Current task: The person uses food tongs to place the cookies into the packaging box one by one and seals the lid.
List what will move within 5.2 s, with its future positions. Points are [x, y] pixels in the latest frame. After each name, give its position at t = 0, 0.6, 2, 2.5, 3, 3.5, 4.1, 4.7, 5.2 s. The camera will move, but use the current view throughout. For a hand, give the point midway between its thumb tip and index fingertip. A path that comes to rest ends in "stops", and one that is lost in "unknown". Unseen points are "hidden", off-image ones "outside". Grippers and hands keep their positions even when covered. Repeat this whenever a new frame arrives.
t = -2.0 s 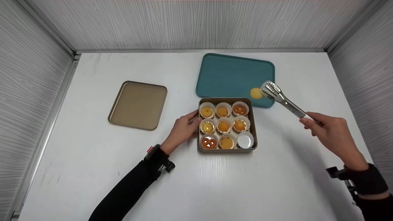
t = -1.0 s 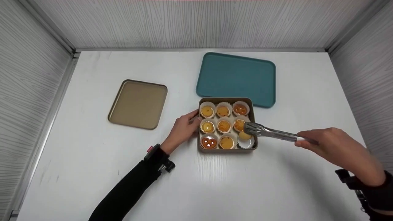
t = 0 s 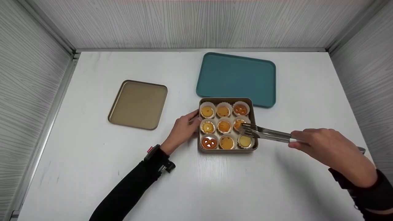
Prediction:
metal food tongs: [289, 138] [286, 124] [310, 113] [309, 114] stops
square gold tin lid: [138, 104] [138, 104] [138, 104] [138, 104] [138, 104] [138, 104] [140, 104] [139, 99] [150, 77]
left hand: [198, 110] [198, 110] [198, 110] [198, 110] [196, 110] [142, 91] [111, 95] [112, 100] [132, 89]
right hand: [291, 145] [281, 125] [306, 116] [306, 119] [308, 114] [287, 114] [278, 118] [282, 115] [272, 111]

